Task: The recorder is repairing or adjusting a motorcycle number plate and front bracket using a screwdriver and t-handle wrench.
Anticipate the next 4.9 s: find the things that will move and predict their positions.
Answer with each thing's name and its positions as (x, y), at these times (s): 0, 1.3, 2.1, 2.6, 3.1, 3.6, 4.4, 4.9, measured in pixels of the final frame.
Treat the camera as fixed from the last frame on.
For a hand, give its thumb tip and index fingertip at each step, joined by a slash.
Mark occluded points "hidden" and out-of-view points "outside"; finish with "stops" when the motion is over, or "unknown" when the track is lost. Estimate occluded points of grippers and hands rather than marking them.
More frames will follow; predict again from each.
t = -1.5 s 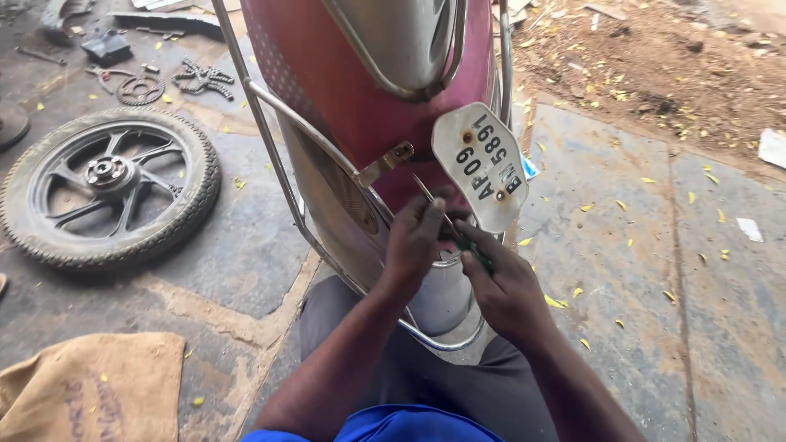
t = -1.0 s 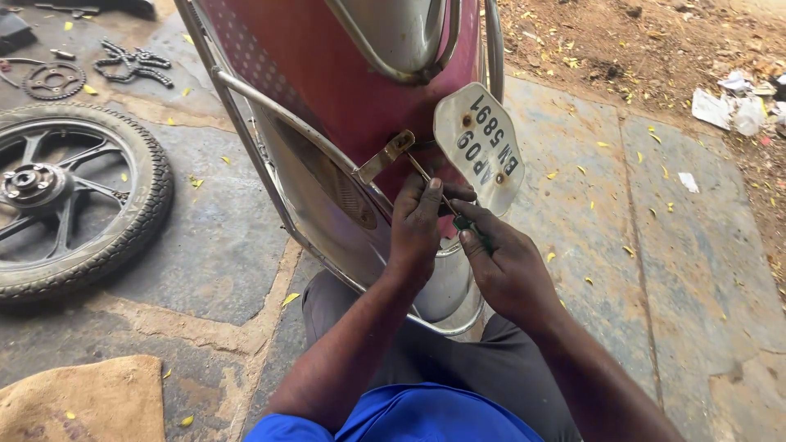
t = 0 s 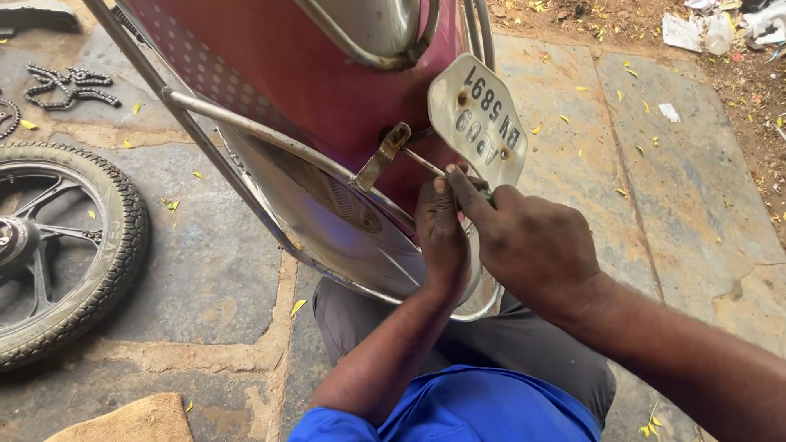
green-handled screwdriver: (473, 188) (501, 201) (529, 166) (509, 177) hidden hidden (487, 164) (514, 178)
white number plate: (478, 120) (486, 127) hidden hidden hidden hidden (462, 70) (462, 70)
left hand: (439, 179)/(464, 172) (433, 167)/(457, 154) (494, 131)/(502, 110) (466, 108)/(477, 87) (465, 98)/(460, 73) (458, 109)/(483, 102) (464, 132)/(468, 107) (481, 122)/(490, 105)
right hand: (464, 212)/(451, 173) (537, 233)/(531, 203) (549, 217)/(555, 189) (525, 193)/(512, 180) (470, 189)/(467, 169) (480, 181)/(477, 177) (480, 176)/(485, 150) (515, 180)/(515, 170)

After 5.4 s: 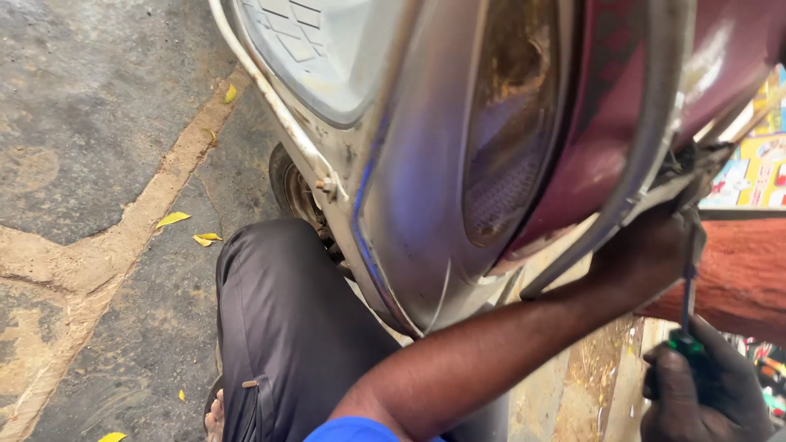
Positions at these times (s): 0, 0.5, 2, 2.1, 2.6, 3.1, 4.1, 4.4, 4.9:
green-handled screwdriver: (684, 329) (650, 313) (634, 311) (634, 308) (618, 267) (619, 263) (618, 239) (616, 234) (627, 239)
white number plate: (734, 141) (704, 119) (695, 121) stops
left hand: (698, 194)/(692, 199) (626, 190)/(658, 161) (643, 200)/(637, 192) (645, 202)/(640, 194) (629, 207)/(627, 186) (637, 223)/(632, 191) (614, 203)/(614, 191) (625, 212)/(614, 213) (621, 207)/(621, 215)
right hand: (670, 351)/(690, 325) (639, 337)/(656, 311) (623, 332)/(640, 311) (620, 328)/(637, 305) (612, 279)/(617, 251) (620, 276)/(616, 256) (625, 251)/(619, 220) (629, 259)/(633, 227) (637, 284)/(650, 254)

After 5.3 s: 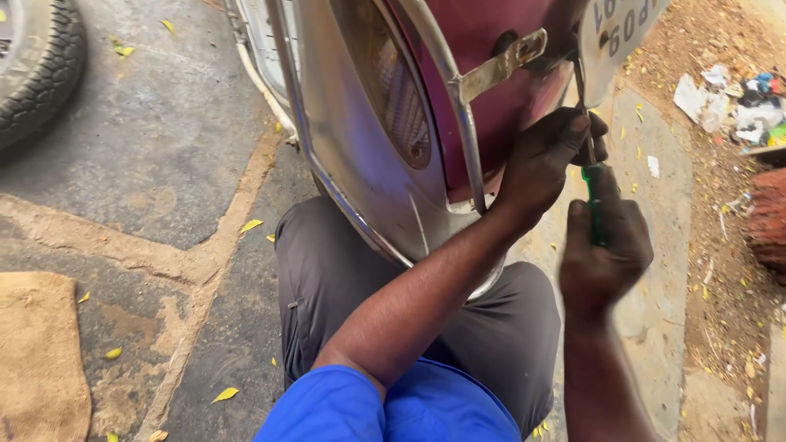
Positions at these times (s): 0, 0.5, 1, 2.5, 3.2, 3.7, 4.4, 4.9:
green-handled screwdriver: (592, 160) (593, 164) (591, 168) (573, 164) (573, 164) (573, 167) (576, 177) (559, 222)
white number plate: (617, 29) (617, 29) (617, 29) (617, 29) (617, 29) (617, 29) (617, 29) (595, 52)
left hand: (584, 123)/(602, 136) (597, 136)/(608, 135) (582, 133)/(603, 132) (559, 120)/(580, 130) (563, 125)/(579, 134) (564, 119)/(579, 131) (557, 95)/(565, 84) (524, 81)/(529, 79)
right hand: (635, 210)/(590, 178) (627, 214)/(581, 188) (580, 215)/(581, 187) (577, 205)/(601, 177) (564, 208)/(570, 181) (586, 212)/(575, 184) (583, 200)/(592, 181) (552, 244)/(570, 231)

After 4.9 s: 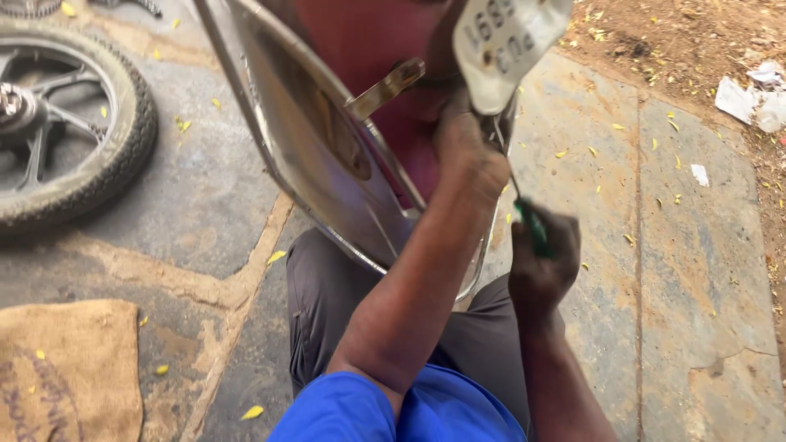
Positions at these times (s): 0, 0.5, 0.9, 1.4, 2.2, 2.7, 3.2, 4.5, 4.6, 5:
green-handled screwdriver: (518, 199) (524, 259) (541, 254) (503, 184) (474, 166) (489, 162) (484, 168) (493, 182) (494, 176) (493, 168)
white number plate: (507, 39) (519, 36) (506, 36) (541, 44) stops
left hand: (471, 78)/(478, 76) (458, 89)/(470, 83) (449, 94)/(461, 87) (431, 122)/(447, 116) (443, 120)/(460, 117) (447, 119)/(467, 114) (445, 120)/(467, 113) (484, 162)/(496, 151) (490, 159)/(506, 140) (487, 159)/(500, 147)
right hand: (517, 222)/(529, 206) (530, 280)/(535, 264) (552, 277)/(564, 266) (531, 217)/(559, 220) (487, 209)/(490, 195) (501, 207)/(522, 190) (504, 213)/(511, 194) (497, 228)/(514, 193) (500, 227)/(521, 195) (509, 222)/(519, 197)

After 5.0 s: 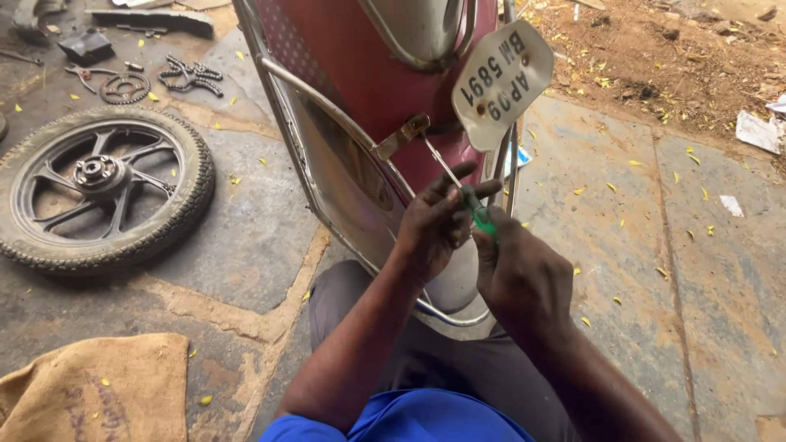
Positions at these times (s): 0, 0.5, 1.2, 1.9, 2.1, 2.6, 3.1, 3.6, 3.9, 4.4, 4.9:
green-handled screwdriver: (465, 194) (461, 196) (473, 203) (468, 203) (471, 200) (476, 198) (471, 204) (482, 201) (472, 207) (459, 206) (467, 207)
left hand: (460, 187)/(476, 176) (453, 195)/(465, 189) (468, 195)/(483, 191) (466, 195)/(480, 188) (467, 191)/(482, 178) (471, 187)/(488, 174) (473, 195)/(481, 195) (479, 194)/(495, 190) (466, 194)/(485, 186) (454, 195)/(469, 178) (456, 196)/(471, 181)
right hand: (481, 242)/(487, 218) (472, 248)/(479, 224) (479, 243)/(481, 228) (478, 240)/(479, 228) (484, 242)/(499, 216) (492, 240)/(498, 216) (470, 241)/(469, 226) (485, 253)/(521, 211) (475, 247)/(484, 215) (473, 246)/(481, 228) (463, 247)/(488, 219)

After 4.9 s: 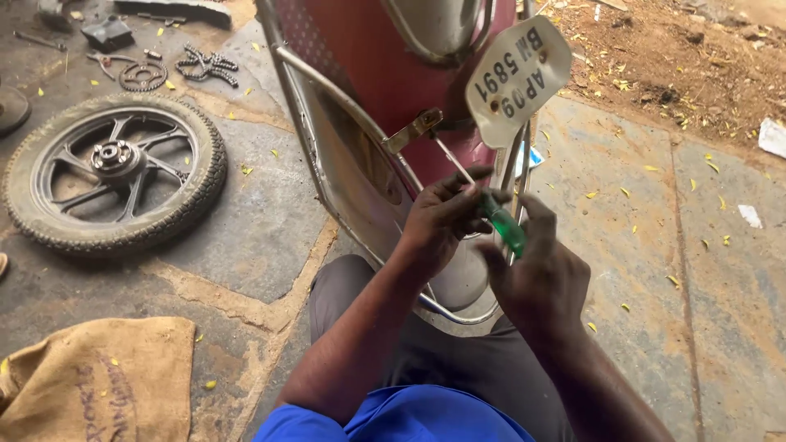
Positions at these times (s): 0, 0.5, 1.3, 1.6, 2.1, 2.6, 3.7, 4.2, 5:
green-handled screwdriver: (483, 199) (502, 207) (544, 253) (571, 198) (607, 182) (592, 187) (542, 150) (565, 168) (551, 172)
left hand: (471, 187)/(487, 172) (446, 148)/(463, 148) (474, 168)/(477, 176) (508, 136)/(530, 143) (502, 118)/(520, 109) (510, 109)/(532, 105) (515, 105)/(531, 94) (540, 117)/(552, 123) (539, 124)/(544, 124)
right hand: (477, 239)/(505, 211) (535, 225)/(538, 216) (576, 279)/(555, 267) (594, 222)/(583, 208) (622, 205)/(608, 200) (619, 204)/(607, 202) (543, 175)/(547, 162) (559, 204)/(565, 181) (550, 194)/(537, 176)

